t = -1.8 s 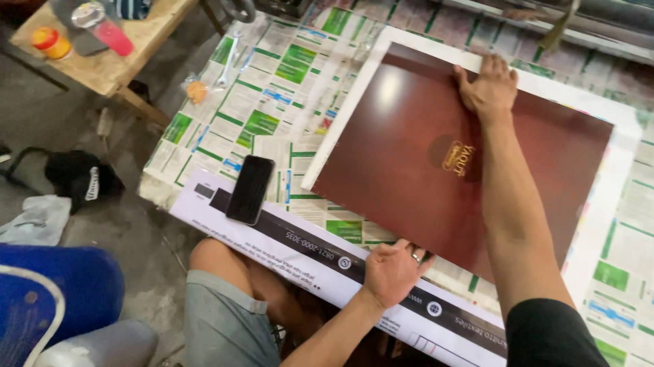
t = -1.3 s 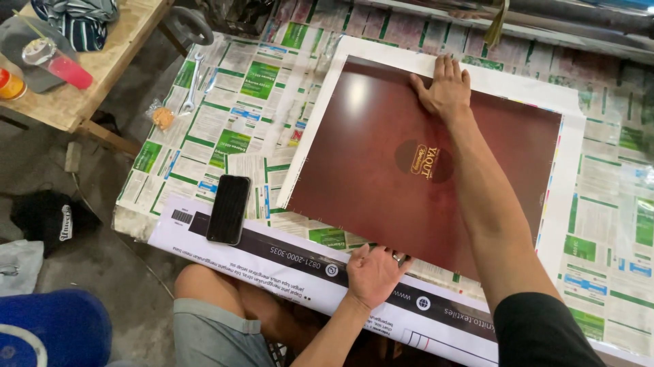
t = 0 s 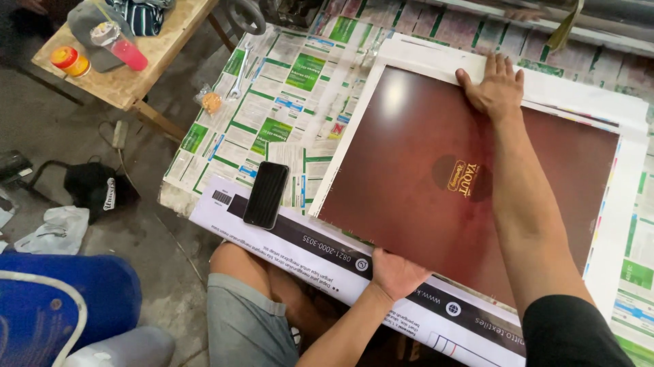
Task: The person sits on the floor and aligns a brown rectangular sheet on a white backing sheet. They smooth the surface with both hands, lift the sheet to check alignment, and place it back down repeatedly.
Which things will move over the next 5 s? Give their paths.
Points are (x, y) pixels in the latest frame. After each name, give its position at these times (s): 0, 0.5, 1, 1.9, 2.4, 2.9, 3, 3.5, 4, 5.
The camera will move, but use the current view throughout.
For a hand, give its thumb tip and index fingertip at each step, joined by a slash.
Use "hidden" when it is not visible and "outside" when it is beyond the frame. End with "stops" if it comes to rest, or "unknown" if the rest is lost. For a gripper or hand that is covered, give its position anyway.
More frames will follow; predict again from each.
brown printed sheet with gold logo: (463, 177) (458, 181) (462, 178) (461, 181) (453, 189) (452, 204) (459, 220) (478, 198) (547, 41) (547, 41)
left hand: (386, 228)/(428, 220) (382, 223)/(421, 214) (392, 212)/(427, 198) (387, 216)/(423, 204) (396, 222)/(426, 216) (391, 242)/(422, 236) (396, 256)/(423, 249) (396, 259)/(392, 244) (389, 272)/(390, 239) (390, 264)/(393, 236)
right hand: (457, 70)/(493, 49) (457, 76)/(494, 55) (454, 76)/(493, 54) (453, 87)/(498, 58) (453, 91)/(494, 66) (421, 200)/(451, 155) (399, 301)/(431, 243) (474, 285)/(462, 255) (436, 244)/(471, 214) (474, 119)/(515, 88)

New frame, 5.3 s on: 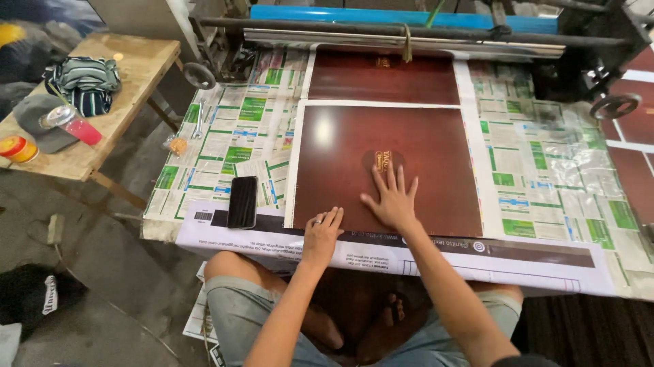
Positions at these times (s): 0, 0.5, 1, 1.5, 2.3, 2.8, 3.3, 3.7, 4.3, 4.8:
brown printed sheet with gold logo: (383, 162) (386, 160) (384, 129) (381, 76) (381, 76) (381, 76) (381, 76) hidden hidden hidden
brown printed sheet with gold logo: hidden hidden (382, 194) (382, 194) (382, 194) (382, 194) (379, 157) (382, 138) (377, 97) (377, 97)
left hand: (342, 229)/(339, 207) (339, 215)/(340, 204) (346, 228)/(352, 197) (350, 230)/(357, 199) (352, 235)/(357, 201) (350, 233)/(356, 199) (351, 213)/(350, 194) (359, 233)/(363, 205) (361, 228)/(360, 196) (360, 232)/(362, 196)
right hand: (360, 196)/(374, 166) (396, 219)/(387, 197) (383, 202)/(385, 180) (379, 173)/(392, 144) (376, 145)/(389, 119) (378, 167)/(393, 139) (401, 223)/(395, 188) (409, 195)/(398, 175) (384, 191)/(396, 165) (385, 154)/(397, 130)

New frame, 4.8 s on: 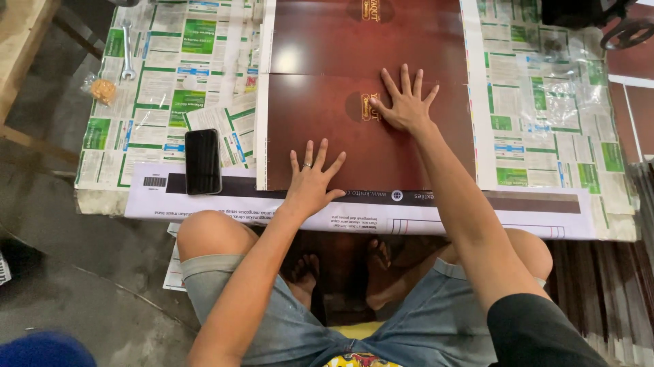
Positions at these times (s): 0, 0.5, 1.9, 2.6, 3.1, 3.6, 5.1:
brown printed sheet with gold logo: hidden hidden (369, 126) (369, 126) (372, 105) (376, 70) (376, 70)
left hand: (344, 195)/(345, 154) (341, 193)/(342, 152) (340, 190)/(351, 167) (339, 193)/(346, 160) (341, 175)/(339, 157) (346, 200)/(352, 171) (341, 191)/(348, 157)
right hand: (370, 102)/(384, 71) (366, 81)/(384, 48) (370, 133)/(386, 96) (367, 80)/(384, 46) (385, 202)/(370, 144) (377, 164)/(386, 131) (361, 117)/(377, 75)

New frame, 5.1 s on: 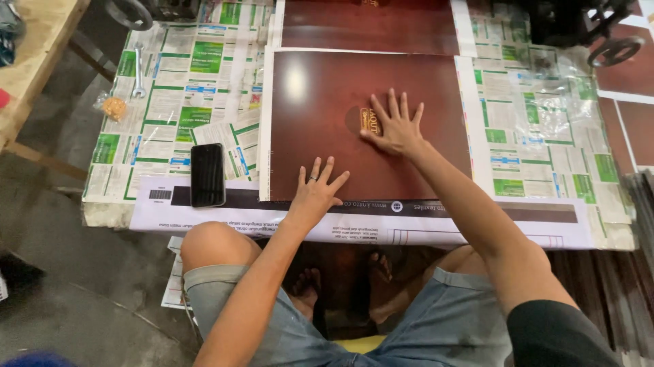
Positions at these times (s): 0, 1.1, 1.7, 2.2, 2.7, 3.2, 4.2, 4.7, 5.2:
brown printed sheet with gold logo: (369, 122) (377, 96) (376, 40) (376, 40) (376, 40) (376, 40) hidden hidden hidden
brown printed sheet with gold logo: hidden (372, 180) (372, 180) (372, 180) (372, 180) (378, 134) (378, 24) stops
left hand: (340, 204)/(348, 171) (346, 208)/(352, 181) (344, 204)/(351, 176) (344, 203)/(352, 175) (341, 202)/(351, 173) (345, 200)/(352, 174) (347, 213)/(354, 187) (347, 209)/(343, 166) (342, 206)/(338, 168)
right hand: (360, 133)/(374, 95) (377, 173)/(379, 147) (374, 149)/(388, 117) (373, 118)/(387, 86) (367, 99)/(384, 68) (378, 210)/(381, 158) (376, 188)/(385, 156) (377, 165)/(390, 134) (372, 129)/(385, 97)

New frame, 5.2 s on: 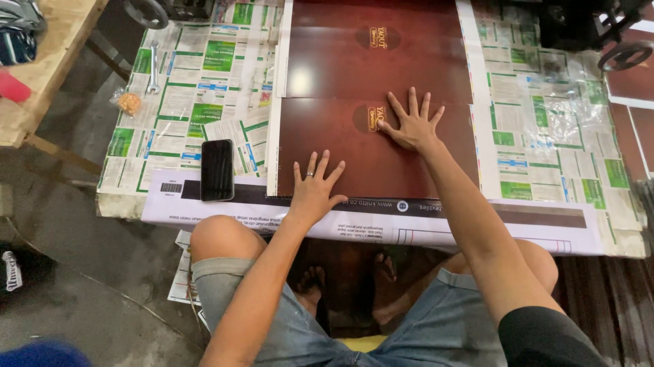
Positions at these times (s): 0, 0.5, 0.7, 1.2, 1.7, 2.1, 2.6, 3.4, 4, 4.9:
brown printed sheet with gold logo: (376, 143) (376, 143) (376, 143) (377, 120) (390, 117) (385, 97) (380, 37) (380, 37) (380, 37) hidden
brown printed sheet with gold logo: hidden hidden hidden hidden (386, 183) (386, 183) (386, 183) (386, 183) (382, 126) (384, 54)
left hand: (346, 200)/(343, 163) (346, 200)/(344, 160) (344, 200)/(343, 162) (343, 198)/(339, 163) (351, 192)/(359, 178) (352, 208)/(356, 179) (349, 203)/(354, 171) (347, 199)/(351, 167) (350, 187)/(348, 165) (355, 194)/(352, 163)
right hand: (377, 126)/(390, 94) (373, 106)/(387, 75) (373, 98)/(388, 69) (383, 197)/(388, 146) (413, 150)/(404, 138) (378, 176)/(390, 146) (377, 140)/(392, 107) (370, 95)/(389, 65) (391, 201)/(381, 156) (375, 164)/(389, 126)

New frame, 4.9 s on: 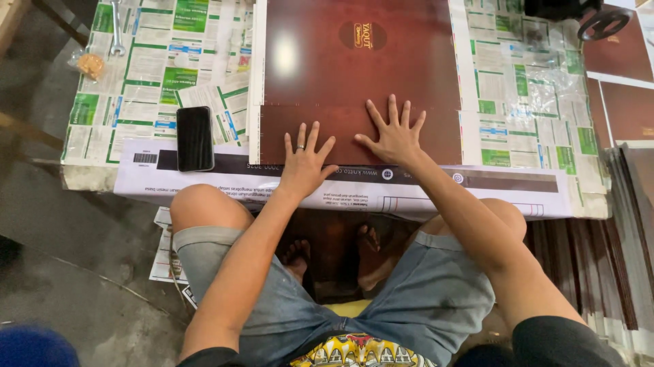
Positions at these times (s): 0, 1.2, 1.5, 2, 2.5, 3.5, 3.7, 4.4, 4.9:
brown printed sheet with gold logo: (360, 136) (360, 136) (364, 84) (361, 72) (358, 16) (358, 16) (358, 16) hidden hidden
brown printed sheet with gold logo: hidden hidden hidden (359, 145) (359, 145) (359, 145) (359, 145) (365, 87) (374, 100)
left hand: (336, 169)/(333, 138) (332, 169)/(332, 137) (335, 162)/(332, 136) (334, 165)/(346, 150) (335, 173)/(338, 140) (330, 168)/(336, 138) (329, 169)/(335, 136) (326, 169)/(331, 140) (313, 151)/(319, 134)
right hand: (355, 138)/(369, 100) (350, 102)/(366, 65) (364, 171)/(363, 120) (391, 108)/(383, 103) (362, 142)/(368, 111) (358, 80)/(371, 50) (357, 68)/(369, 38) (366, 181)/(356, 130) (361, 162)/(355, 139)

